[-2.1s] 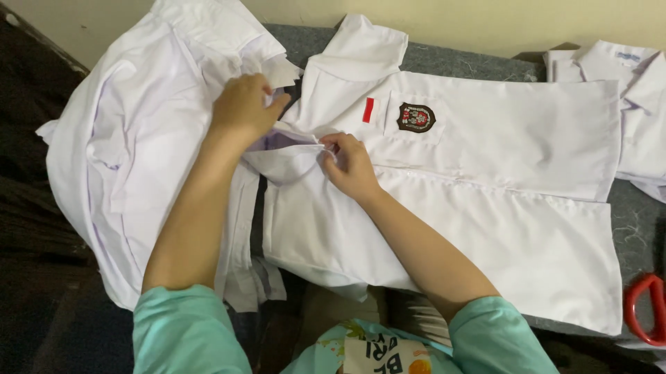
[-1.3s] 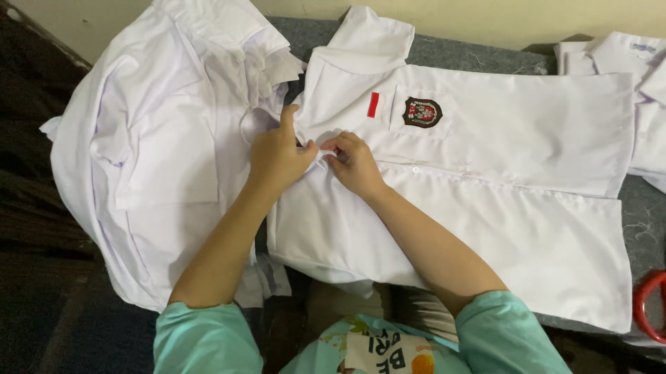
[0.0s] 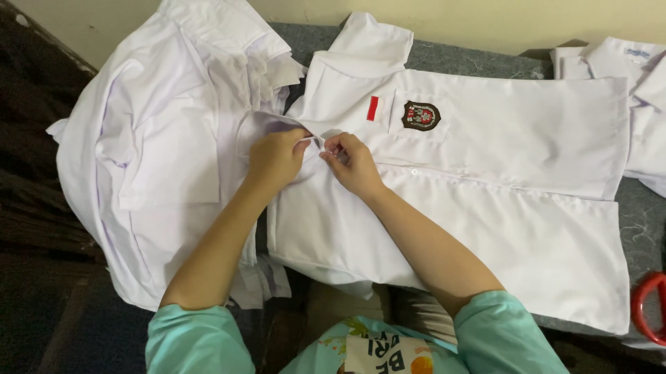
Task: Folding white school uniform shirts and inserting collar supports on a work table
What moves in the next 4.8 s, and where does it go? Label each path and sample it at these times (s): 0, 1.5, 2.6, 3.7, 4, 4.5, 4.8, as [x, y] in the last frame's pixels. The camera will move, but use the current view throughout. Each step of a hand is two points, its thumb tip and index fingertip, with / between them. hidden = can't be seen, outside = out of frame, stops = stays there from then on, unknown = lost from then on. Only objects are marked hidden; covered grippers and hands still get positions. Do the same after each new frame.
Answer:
left hand: [306, 146]/[309, 138] [296, 131]/[278, 146] [351, 163]/[356, 156] [361, 160]/[369, 147] [366, 159]/[368, 153] [364, 162]/[367, 157] [365, 166]/[369, 160]
right hand: [323, 156]/[326, 149] [312, 166]/[315, 136] [365, 178]/[367, 173] [371, 168]/[375, 164] stops

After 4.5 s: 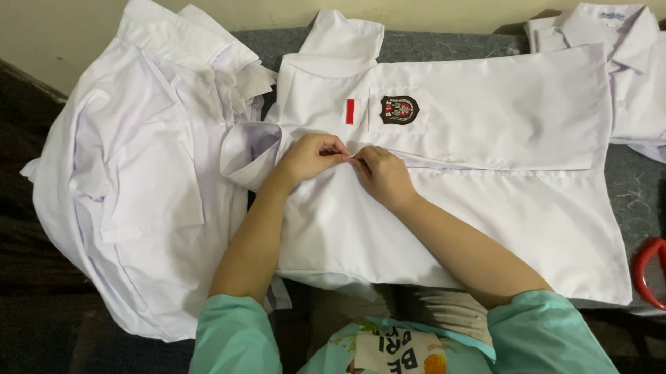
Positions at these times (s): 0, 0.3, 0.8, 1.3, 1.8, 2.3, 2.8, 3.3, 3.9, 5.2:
left hand: [346, 161]/[349, 155] [348, 165]/[351, 158] [346, 164]/[344, 158] [348, 167]/[347, 156] [322, 167]/[312, 147] [274, 164]/[268, 151] [250, 141]/[239, 153] [249, 124]/[231, 147] [254, 123]/[212, 112] [396, 154]/[396, 152]
right hand: [355, 163]/[358, 162] [355, 163]/[358, 161] [357, 160]/[359, 164] [357, 160]/[361, 159] [424, 188]/[425, 165] [439, 171]/[443, 164] [604, 165]/[593, 174] [573, 148]/[590, 173] [577, 143]/[618, 142] [398, 176]/[400, 169]

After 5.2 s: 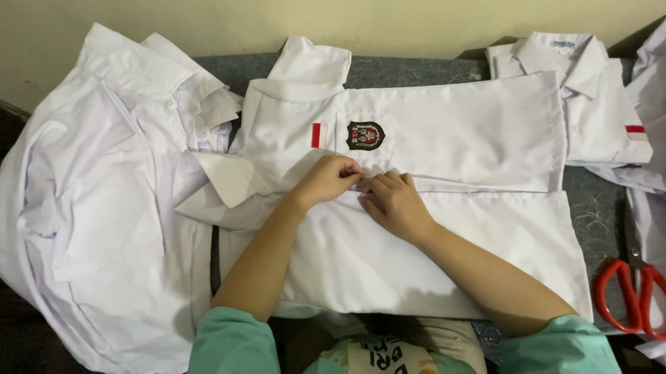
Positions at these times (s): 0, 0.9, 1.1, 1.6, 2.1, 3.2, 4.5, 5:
left hand: [362, 179]/[363, 177] [362, 188]/[363, 183] [361, 188]/[362, 183] [361, 190]/[363, 185] [361, 197]/[361, 181] [359, 196]/[359, 186] [362, 198]/[355, 191] [365, 193]/[359, 183]
right hand: [364, 203]/[366, 195] [367, 195]/[371, 195] [367, 194]/[371, 195] [367, 193]/[371, 194] [368, 194]/[371, 194] [366, 194]/[368, 188] [366, 189]/[370, 193] [366, 186]/[369, 187]

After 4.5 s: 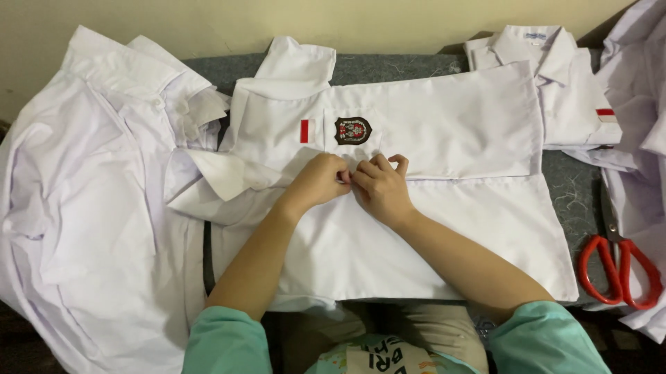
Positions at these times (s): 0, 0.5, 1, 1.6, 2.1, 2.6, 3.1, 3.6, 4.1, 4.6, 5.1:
left hand: [351, 189]/[344, 184] [354, 185]/[347, 175] [352, 186]/[349, 174] [356, 186]/[353, 179] [394, 179]/[400, 175] [398, 175]/[401, 169] [402, 172]/[403, 167] [400, 175]/[404, 171] [401, 174]/[405, 170] [402, 178]/[403, 174] [404, 183]/[405, 177]
right hand: [355, 180]/[359, 184] [354, 178]/[358, 178] [358, 180]/[363, 176] [402, 188]/[409, 180] [419, 202]/[418, 195] [410, 191]/[407, 182] [406, 191]/[406, 182] [408, 193]/[407, 182] [407, 191]/[407, 183] [406, 187]/[411, 185] [408, 187]/[414, 186]

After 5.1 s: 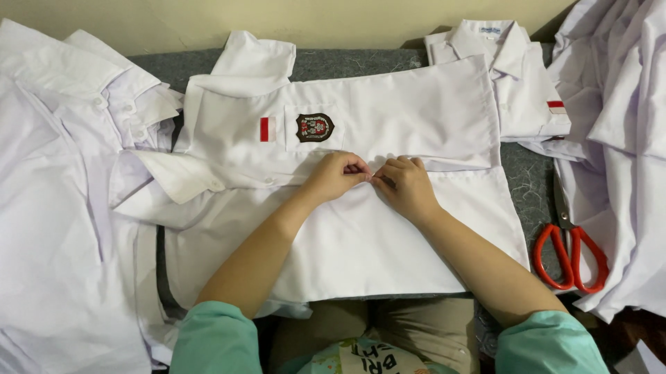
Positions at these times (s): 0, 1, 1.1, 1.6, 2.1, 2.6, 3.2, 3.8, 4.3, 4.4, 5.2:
left hand: [370, 179]/[370, 172] [367, 182]/[365, 175] [367, 182]/[365, 175] [367, 181]/[364, 175] [367, 181]/[368, 177] [368, 179]/[365, 172] [243, 116]/[218, 111] [229, 114]/[211, 106] [229, 120]/[212, 110] stops
right hand: [374, 183]/[379, 182] [375, 176]/[380, 179] [375, 176]/[381, 179] [376, 176]/[381, 182] [377, 177]/[377, 178] [375, 173]/[374, 174] [377, 172]/[371, 155] [379, 175]/[389, 141] [372, 185]/[371, 181] stops

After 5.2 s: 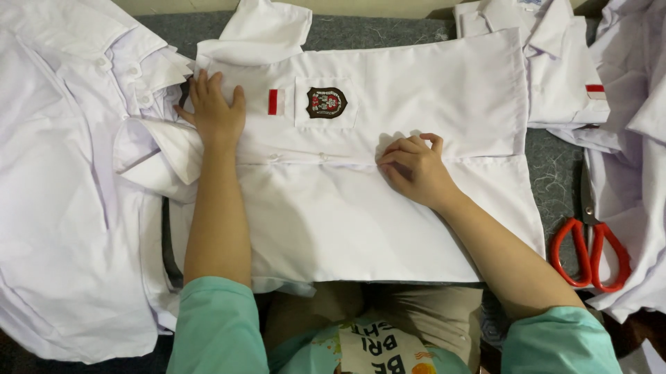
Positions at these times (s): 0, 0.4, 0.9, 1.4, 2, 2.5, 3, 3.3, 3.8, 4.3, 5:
left hand: [237, 90]/[222, 77] [242, 90]/[228, 77] [370, 162]/[372, 163] [375, 161]/[375, 159] [373, 162]/[374, 158] [374, 161]/[370, 163] [422, 164]/[422, 159] [429, 155]/[430, 151] [424, 149]/[427, 144] [426, 152]/[429, 148] [430, 159]/[430, 155]
right hand: [387, 167]/[382, 166] [386, 167]/[385, 166] [393, 170]/[389, 168] [390, 170]/[387, 167] [388, 173]/[384, 168] [428, 166]/[426, 156] [445, 175]/[446, 169] [442, 171]/[440, 160] [432, 172]/[434, 163] [432, 172]/[436, 162] [434, 166]/[437, 161]

